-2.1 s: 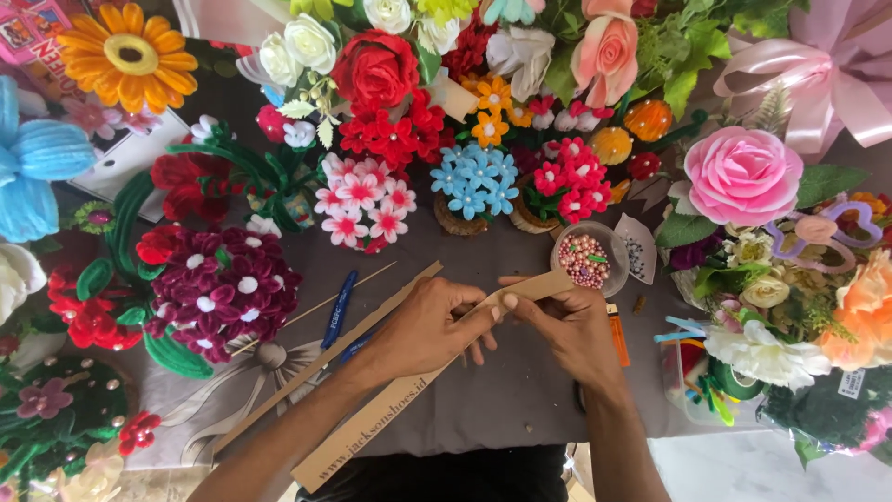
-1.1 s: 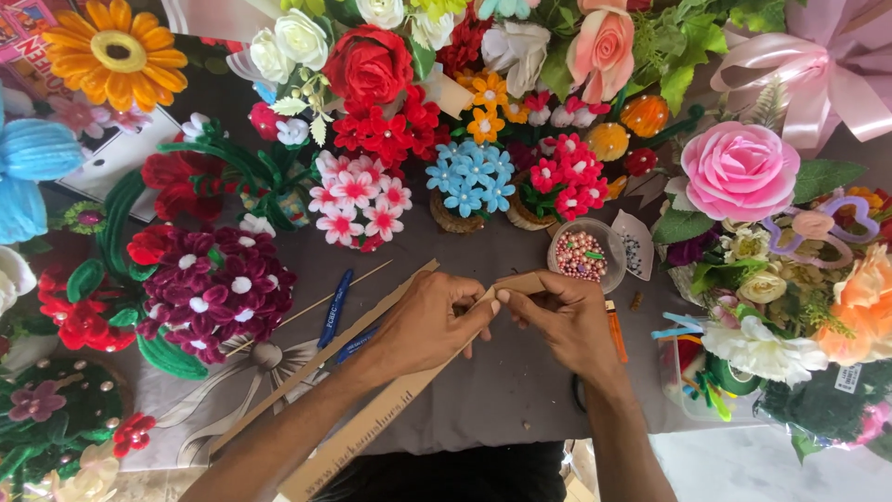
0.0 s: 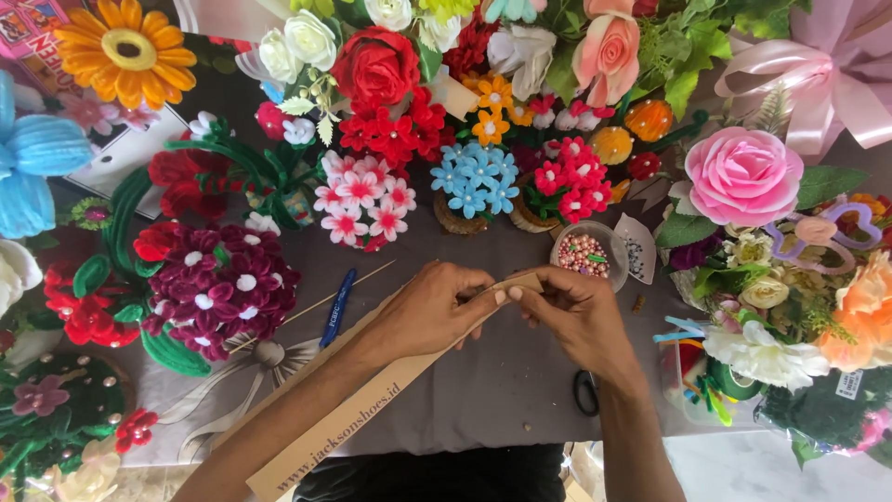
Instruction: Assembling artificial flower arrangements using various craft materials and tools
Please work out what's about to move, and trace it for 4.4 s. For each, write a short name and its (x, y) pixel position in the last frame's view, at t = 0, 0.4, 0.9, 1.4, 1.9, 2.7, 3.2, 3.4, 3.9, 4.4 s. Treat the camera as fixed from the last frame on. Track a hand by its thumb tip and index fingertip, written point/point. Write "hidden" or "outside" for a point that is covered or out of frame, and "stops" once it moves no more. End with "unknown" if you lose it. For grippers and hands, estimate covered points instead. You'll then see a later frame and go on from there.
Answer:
wide printed cardboard strip: (408, 370) (403, 373) (401, 373) (397, 377) (418, 377) (462, 312) (476, 289) (476, 288) (479, 272) (497, 272)
left hand: (499, 296)/(494, 316) (494, 295)/(495, 316) (496, 297)/(493, 319) (490, 304)/(492, 326) (483, 357)/(479, 380) (481, 357)/(508, 309) (501, 319)/(502, 321) (496, 311)/(494, 317) (500, 292)/(473, 312) (504, 279)/(502, 286)
right hand: (511, 294)/(504, 282) (508, 286)/(500, 277) (518, 286)/(507, 279) (523, 291)/(509, 287) (545, 350)/(528, 326) (561, 349)/(553, 347) (504, 338)/(495, 348) (505, 332)/(494, 338) (509, 308)/(502, 317) (511, 304)/(507, 317)

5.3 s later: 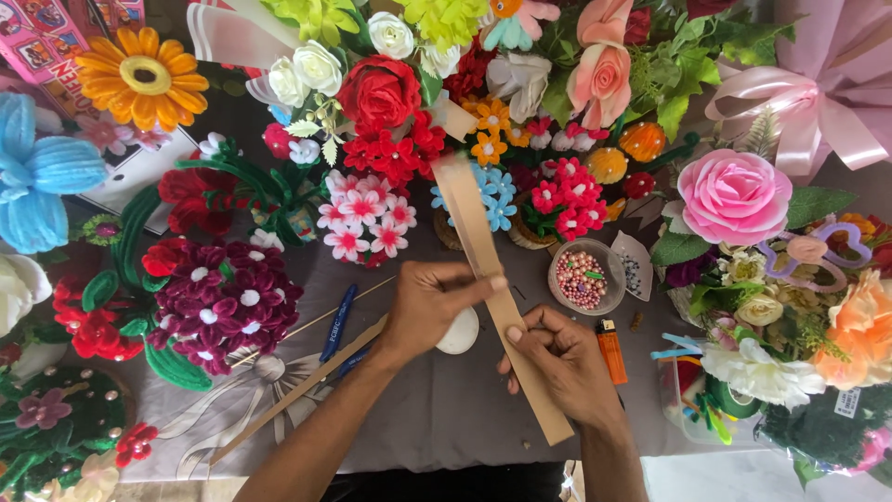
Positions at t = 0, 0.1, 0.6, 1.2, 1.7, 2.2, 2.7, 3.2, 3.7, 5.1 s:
wide printed cardboard strip: (502, 304) (501, 310) (504, 317) (504, 323) (504, 329) (503, 339) (498, 340) (503, 345) (507, 353) (520, 360)
left hand: (501, 286)/(504, 278) (497, 283)/(500, 273) (497, 284)/(499, 274) (495, 281)/(496, 281) (493, 282)/(499, 269) (493, 292)/(497, 281) (489, 285)/(494, 270) (487, 280)/(493, 264) (486, 279)/(491, 256) (485, 267)/(490, 249)
right hand: (509, 329)/(511, 345) (510, 332)/(510, 348) (511, 340)/(511, 355) (511, 348)/(513, 362) (511, 354)/(515, 370) (511, 365)/(513, 380) (507, 366)/(510, 382) (512, 372)/(516, 387) (517, 379)/(517, 392) (538, 395)/(540, 410)

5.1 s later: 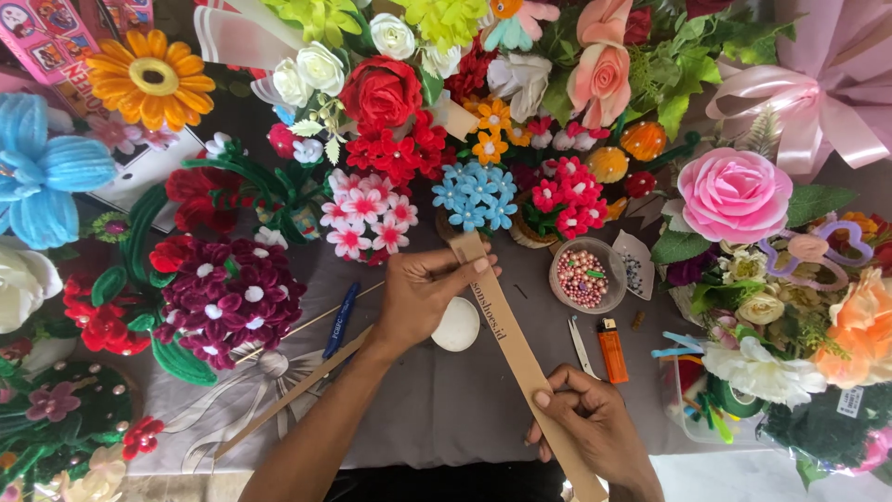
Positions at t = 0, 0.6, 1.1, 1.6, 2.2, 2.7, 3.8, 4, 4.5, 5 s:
wide printed cardboard strip: (520, 358) (527, 363) (531, 365) (535, 370) (537, 374) (541, 379) (470, 388) stops
narrow plain cardboard strip: (329, 364) (329, 364) (329, 364) (329, 364) (329, 364) (329, 364) (315, 381) (364, 392) (522, 327) (502, 324)
left hand: (484, 266)/(489, 248) (489, 271)/(494, 249) (487, 269)/(491, 246) (483, 269)/(484, 240) (485, 269)/(490, 245) (481, 281)/(488, 255) (318, 392)/(320, 383) (359, 401)/(362, 387) (487, 333)/(473, 361) (487, 335)/(468, 360)
right hand: (537, 393)/(540, 409) (546, 400)/(549, 415) (552, 403)/(558, 419) (557, 406)/(566, 423) (562, 413)/(570, 429) (571, 418)/(567, 426) (515, 386)/(508, 368) (503, 387)/(504, 353) (500, 335)/(491, 325) (531, 308)/(525, 296)

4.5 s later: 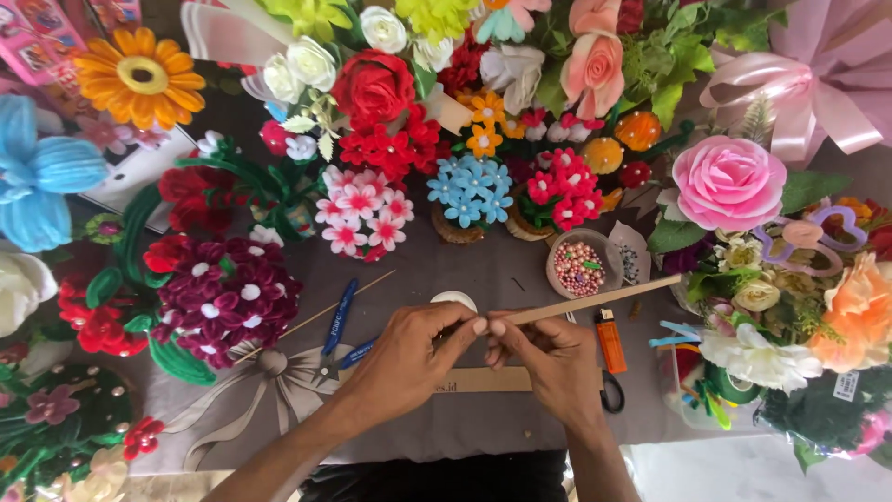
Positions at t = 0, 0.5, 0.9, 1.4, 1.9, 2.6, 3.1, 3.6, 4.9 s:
narrow plain cardboard strip: (519, 318) (499, 316) (487, 333) (490, 338) (520, 310) (528, 312) (535, 323) (519, 338) (419, 383)
left hand: (483, 325)/(471, 353) (485, 327)/(466, 353) (477, 336)/(460, 360) (492, 337)/(475, 356) (531, 360)/(515, 324) (466, 262)/(475, 268) (423, 252)/(418, 234) (368, 312)/(369, 296) (324, 355)/(300, 351)
right hand: (497, 327)/(488, 317) (527, 299)/(521, 288) (601, 275)/(592, 270) (590, 344)/(599, 288) (568, 323)/(555, 318) (530, 304)/(518, 323) (554, 325)/(543, 337) (584, 345)/(557, 356) (543, 478)/(564, 480)

